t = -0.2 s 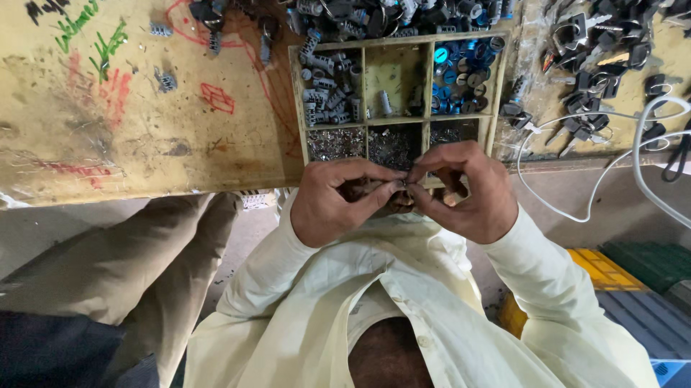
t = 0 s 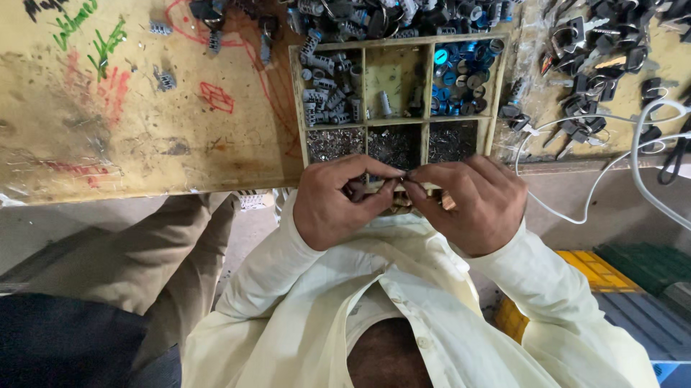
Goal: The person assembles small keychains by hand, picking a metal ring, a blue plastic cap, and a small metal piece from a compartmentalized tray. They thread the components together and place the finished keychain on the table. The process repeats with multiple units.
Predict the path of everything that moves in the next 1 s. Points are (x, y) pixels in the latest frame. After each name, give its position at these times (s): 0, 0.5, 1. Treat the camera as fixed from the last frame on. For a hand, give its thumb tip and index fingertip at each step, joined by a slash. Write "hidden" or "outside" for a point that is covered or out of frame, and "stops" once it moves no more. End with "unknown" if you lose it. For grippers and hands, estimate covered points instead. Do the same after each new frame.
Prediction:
small gray lock cylinder: (397, 181) (388, 170) (391, 163)
left hand: (391, 190)/(392, 172) (384, 181)/(395, 170) (387, 171)/(401, 161)
right hand: (410, 182)/(428, 176) (448, 158)/(453, 151) (448, 167)/(450, 155)

